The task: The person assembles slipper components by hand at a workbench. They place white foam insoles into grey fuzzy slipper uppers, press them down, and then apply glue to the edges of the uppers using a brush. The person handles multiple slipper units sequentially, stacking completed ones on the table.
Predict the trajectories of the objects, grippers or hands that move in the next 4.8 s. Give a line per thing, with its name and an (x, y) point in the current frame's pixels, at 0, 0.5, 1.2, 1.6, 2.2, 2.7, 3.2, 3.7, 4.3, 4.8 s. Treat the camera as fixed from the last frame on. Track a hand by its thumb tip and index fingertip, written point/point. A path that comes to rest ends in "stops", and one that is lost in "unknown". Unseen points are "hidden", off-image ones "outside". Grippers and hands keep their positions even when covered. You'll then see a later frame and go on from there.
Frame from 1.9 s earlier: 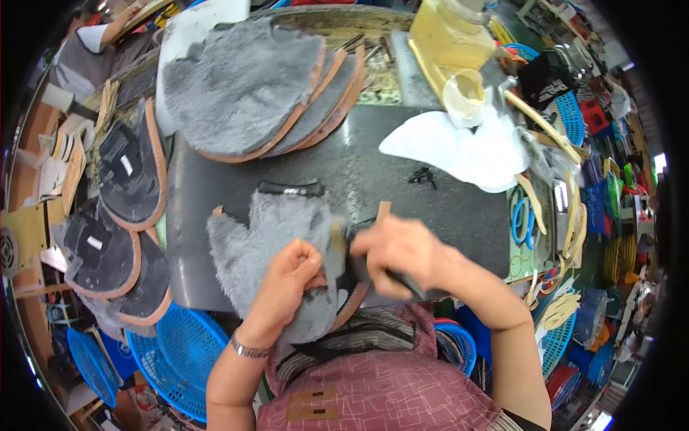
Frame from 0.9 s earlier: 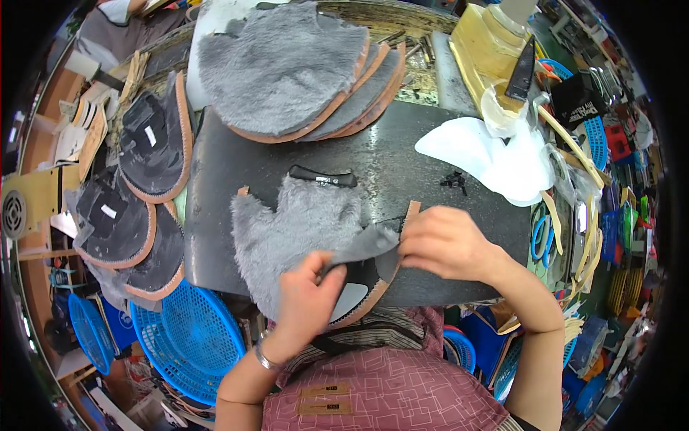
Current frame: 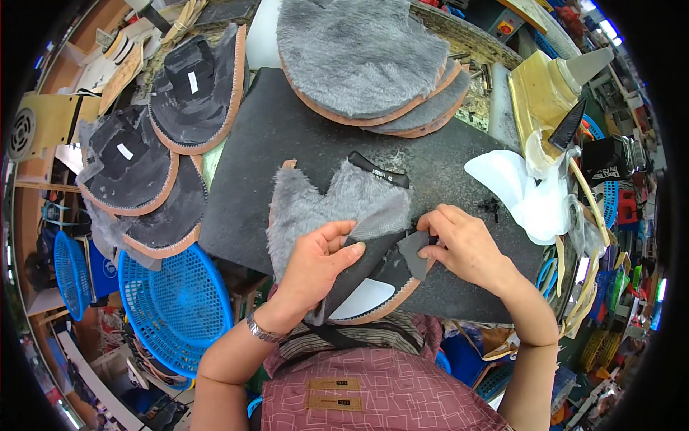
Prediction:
grey fuzzy slipper upper: (347, 237) (352, 239) (351, 237) (353, 237) (351, 237) (350, 241) (354, 245) (377, 209) hidden hidden
stack of fur-lined slipper uppers: (366, 65) (366, 65) (366, 65) (366, 65) (366, 65) (366, 65) (366, 65) (366, 65) (355, 48) (171, 80)
left hand: (360, 247)/(358, 225) (365, 246)/(364, 225) (367, 249)/(364, 227) (369, 253)/(368, 231) (367, 247)/(372, 242) (392, 249)/(386, 238) (296, 248)/(273, 208) (308, 217)/(290, 148) (285, 59)/(300, 51) (171, 171)/(141, 125)
right hand: (425, 251)/(431, 235) (430, 245)/(432, 232) (421, 234)/(419, 224) (408, 214)/(402, 206) (401, 215)/(395, 182) (410, 237)/(388, 194) (412, 303)/(418, 282) (471, 221)/(471, 204) (372, 66)/(363, 65) (186, 132)/(179, 101)

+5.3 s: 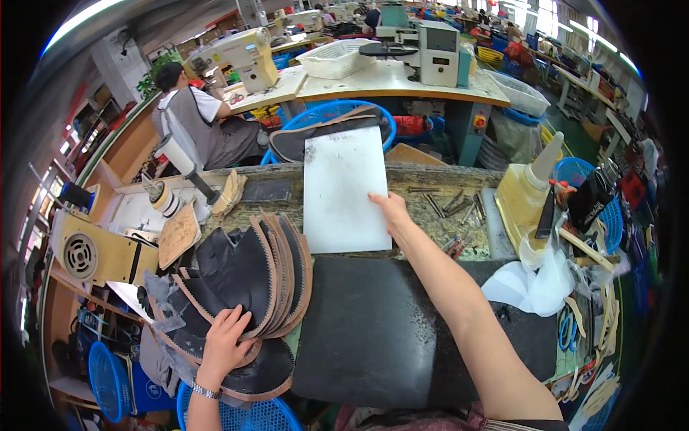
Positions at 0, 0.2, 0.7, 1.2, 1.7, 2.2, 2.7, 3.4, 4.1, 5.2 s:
black-handled glue brush: (546, 214) (546, 214) (546, 214) (550, 214) (495, 304) (488, 327) (537, 226) (539, 228) hidden hidden
black slipper upper with tan trim: (228, 280) (231, 279) (232, 271) (391, 363) (402, 369) stops
white cutting board: (346, 191) (386, 194) (405, 332) (390, 308) stops
metal hole punch: hidden hidden hidden hidden hidden (482, 250) (484, 241) hidden hidden (351, 334)
left hand: (251, 341)/(247, 314) (253, 338)/(247, 318) (213, 324)/(211, 313) (400, 425)/(402, 415) (413, 379)/(418, 371) (475, 253)/(477, 244) (486, 243)/(485, 236) (514, 203)/(517, 175) (373, 263)/(375, 262) (357, 337)/(359, 331)
right hand: (369, 193)/(370, 192) (407, 200)/(409, 200) (426, 341)/(429, 341) (552, 206)/(556, 207) (541, 224)/(543, 225) (479, 334)/(485, 320) (535, 225)/(534, 218) (553, 181)/(555, 178) (563, 231)/(563, 226) (588, 243)/(582, 250)

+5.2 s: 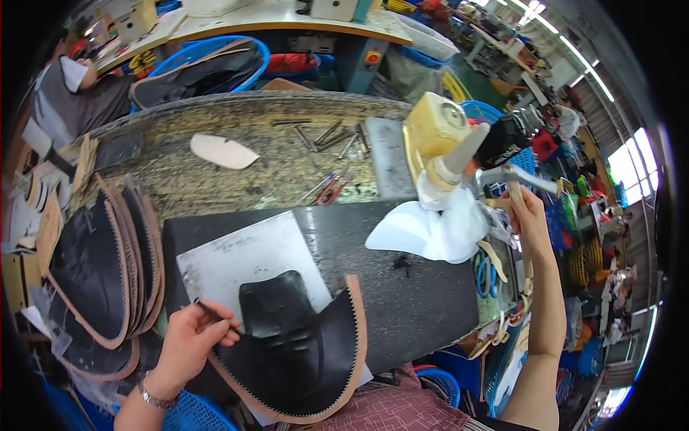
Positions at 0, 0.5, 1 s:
metal hole punch: (217, 317) (229, 310) (236, 299)
wooden-handled hammer: (517, 192) (517, 170) (495, 169)
left hand: (225, 320)/(226, 312) (239, 314)/(239, 311) (246, 302)/(246, 296)
right hand: (513, 191)/(505, 198) (491, 168)/(487, 155) (512, 203)/(513, 192)

